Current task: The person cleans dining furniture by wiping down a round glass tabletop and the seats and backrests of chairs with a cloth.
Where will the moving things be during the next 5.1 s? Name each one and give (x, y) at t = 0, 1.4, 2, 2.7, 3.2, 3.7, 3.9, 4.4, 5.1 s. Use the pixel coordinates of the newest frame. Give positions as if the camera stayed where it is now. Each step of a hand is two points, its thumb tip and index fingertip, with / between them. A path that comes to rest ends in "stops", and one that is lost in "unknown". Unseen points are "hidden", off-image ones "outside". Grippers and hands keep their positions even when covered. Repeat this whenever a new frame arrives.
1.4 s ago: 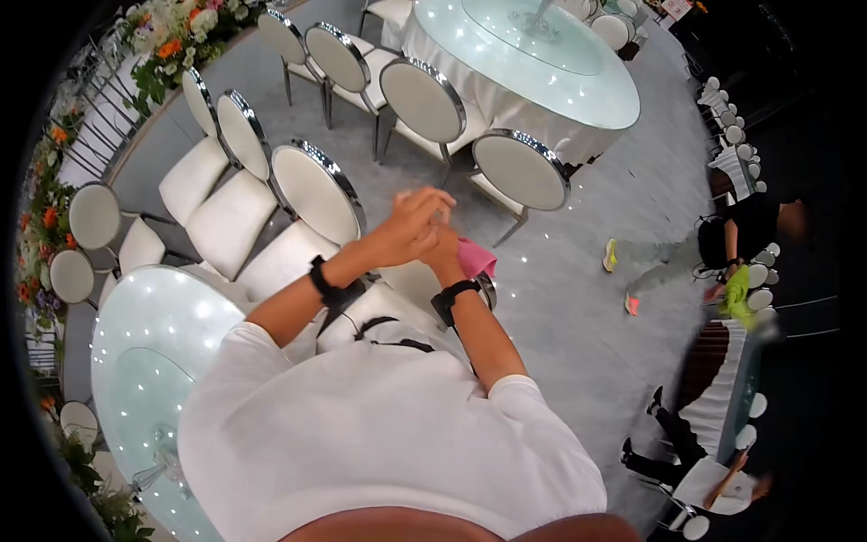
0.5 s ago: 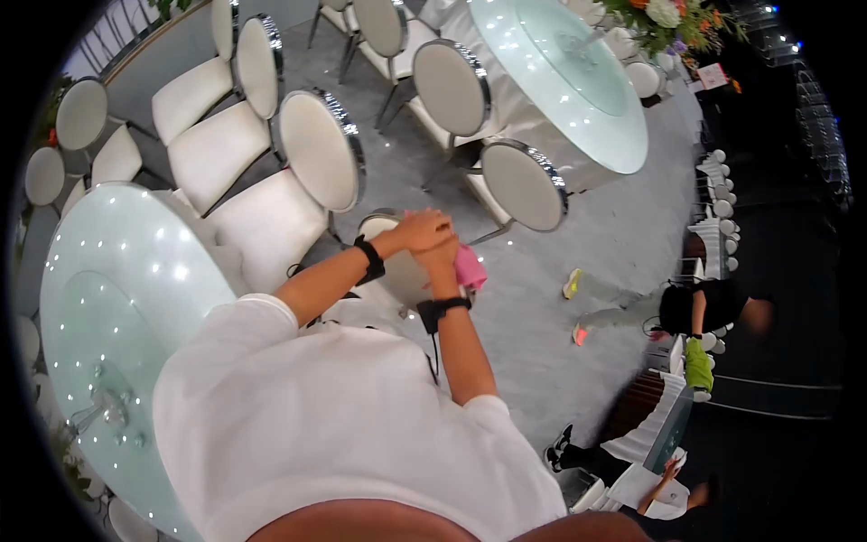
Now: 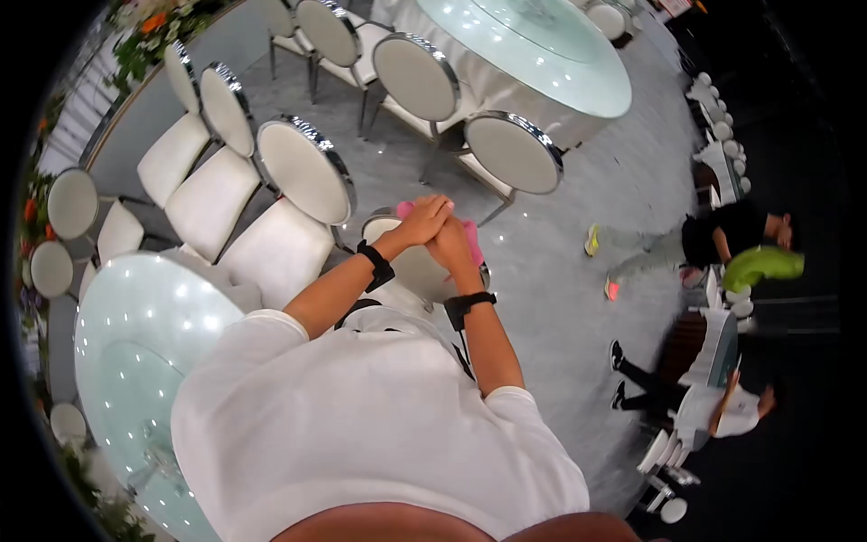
pink cleaning cloth: (461, 237) (465, 254) (465, 257) (423, 220) (454, 239) (404, 207) (421, 213) (454, 236) (476, 280)
left hand: (454, 212)/(453, 207) (486, 257)/(480, 241) (463, 230)/(460, 226) (414, 214)/(414, 207) (445, 241)/(445, 224) (400, 225)/(404, 202) (415, 236)/(418, 203) (466, 265)/(477, 233) (483, 281)/(488, 272)
right hand: (425, 233)/(425, 215) (483, 277)/(490, 270) (478, 268)/(488, 269) (439, 231)/(447, 221) (449, 260)/(462, 232) (399, 229)/(408, 205) (412, 234)/(425, 214) (468, 266)/(475, 250) (479, 300)/(481, 288)

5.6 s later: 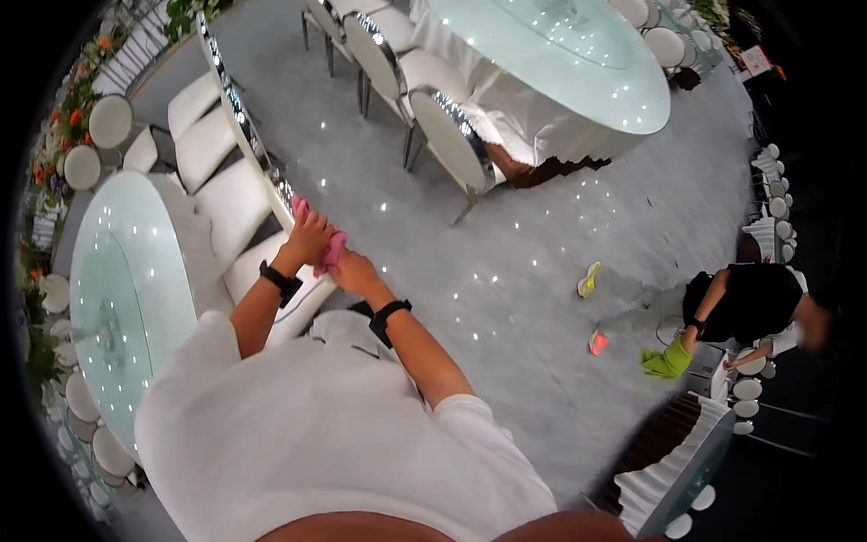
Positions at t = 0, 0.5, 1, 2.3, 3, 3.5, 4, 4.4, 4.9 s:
pink cleaning cloth: (327, 244) (448, 235) (468, 118) (450, 97) (448, 103) (438, 91) (416, 81) (413, 72) (470, 112)
left hand: (323, 258)/(334, 227) (438, 228)/(447, 230) (459, 114)/(461, 105) (449, 113)/(461, 84) (446, 109)/(464, 92) (438, 95)/(456, 83) (415, 96)/(425, 82) (409, 93)/(429, 73) (460, 115)/(465, 106)
right hand: (332, 263)/(340, 252) (437, 231)/(441, 231) (462, 122)/(470, 116) (456, 111)/(466, 98) (443, 113)/(457, 96) (434, 97)/(449, 83) (405, 75)/(420, 69) (410, 72)/(419, 66) (474, 115)/(477, 106)

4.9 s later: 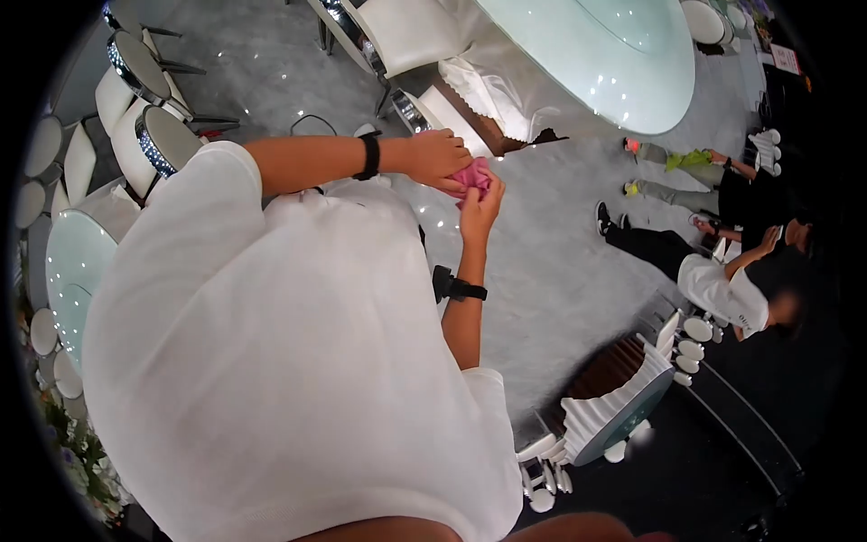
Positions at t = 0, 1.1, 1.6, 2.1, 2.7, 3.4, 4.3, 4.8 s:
pink cleaning cloth: (470, 179) (449, 157) (494, 190) (414, 93) outside outside outside outside
left hand: (458, 188)/(464, 163) (449, 142)/(469, 134) (482, 216)/(498, 202) (424, 70)/(445, 67) (301, 1)/outside (306, 15)/outside outside outside
right hand: (474, 184)/(479, 167) (452, 166)/(473, 155) (492, 191)/(490, 185) (417, 59)/(410, 67) outside outside outside outside

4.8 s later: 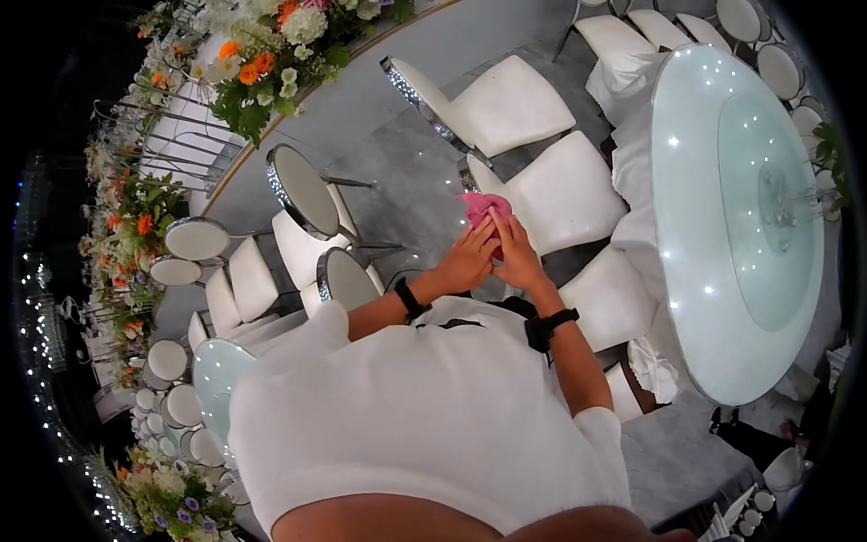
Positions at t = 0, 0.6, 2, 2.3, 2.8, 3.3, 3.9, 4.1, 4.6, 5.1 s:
pink cleaning cloth: (488, 210) (448, 171) (471, 159) (478, 148) (466, 128) (381, 54) (377, 53) (389, 65) (393, 67) (512, 232)
left hand: (487, 255)/(498, 234) (465, 197)/(476, 175) (471, 175)/(476, 161) (475, 167)/(485, 155) (457, 152)/(463, 150) (377, 63)/(389, 50) (381, 73)/(385, 55) (378, 88)/(392, 65) (376, 65)/(386, 57) (246, 28)/(241, 4)
right hand: (489, 256)/(492, 203) (448, 192)/(460, 160) (461, 177)/(470, 174) (463, 173)/(476, 167) (452, 158)/(462, 151) (386, 70)/(391, 55) (387, 75)/(393, 50) (393, 93)/(399, 66) (403, 88)/(408, 66) (518, 249)/(525, 225)

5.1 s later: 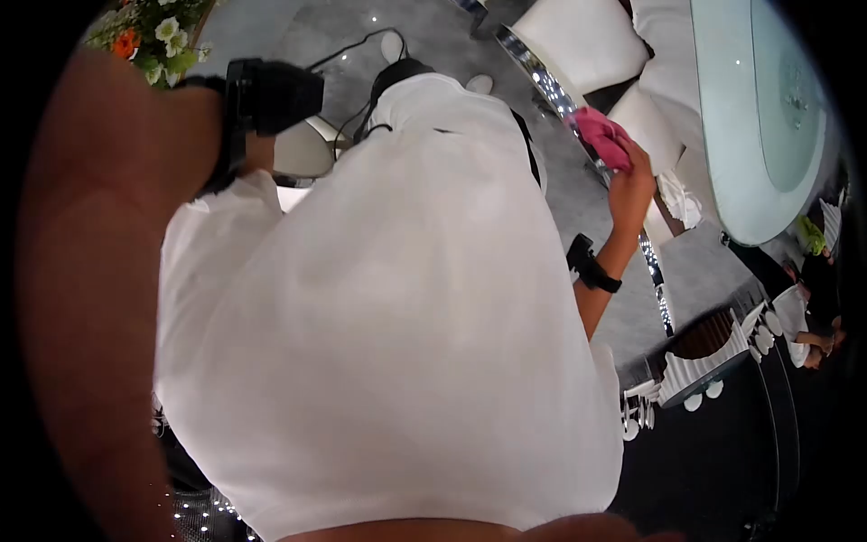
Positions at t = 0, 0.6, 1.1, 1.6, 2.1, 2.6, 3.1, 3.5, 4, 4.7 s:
pink cleaning cloth: (601, 137) (589, 140) (578, 116) (595, 106) (585, 96) (566, 52) (594, 137) (609, 164) (636, 251) (649, 244)
right hand: (614, 160)/(616, 129) (596, 159)/(604, 147) (594, 126)/(599, 123) (603, 109)/(610, 111) (598, 98)/(605, 100) (566, 69)/(581, 69) (577, 122)/(591, 108) (609, 180)/(619, 167) (636, 268)/(655, 275) (599, 517)/(602, 532)

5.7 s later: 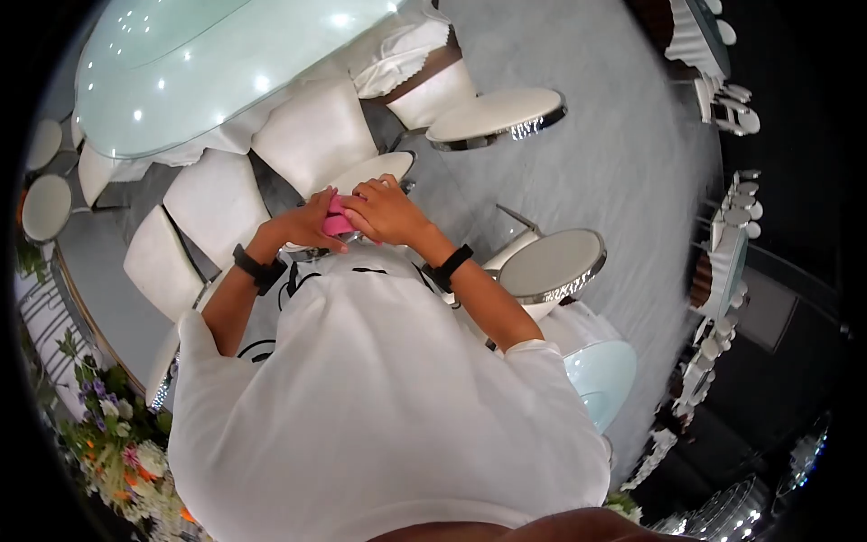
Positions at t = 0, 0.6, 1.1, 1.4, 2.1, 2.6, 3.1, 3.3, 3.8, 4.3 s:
pink cleaning cloth: (340, 215) (355, 198) (366, 186) (344, 215) (367, 193) (510, 136) (553, 121) (553, 126) (563, 110) (542, 121)
left hand: (341, 254)/(339, 186) (341, 245)/(330, 194) (359, 202)/(361, 183) (327, 221)/(335, 208) (370, 203)/(373, 191) (503, 142)/(508, 140) (545, 123)/(545, 107) (542, 140)/(531, 123) (547, 138)/(546, 109) (519, 148)/(522, 122)
right hand: (351, 215)/(350, 205) (367, 179)/(355, 173) (392, 169)/(386, 168) (366, 205)/(375, 189) (387, 186)/(383, 177) (532, 142)/(530, 130) (560, 142)/(564, 125) (574, 139)/(571, 123) (579, 118)/(571, 106) (562, 129)/(554, 123)

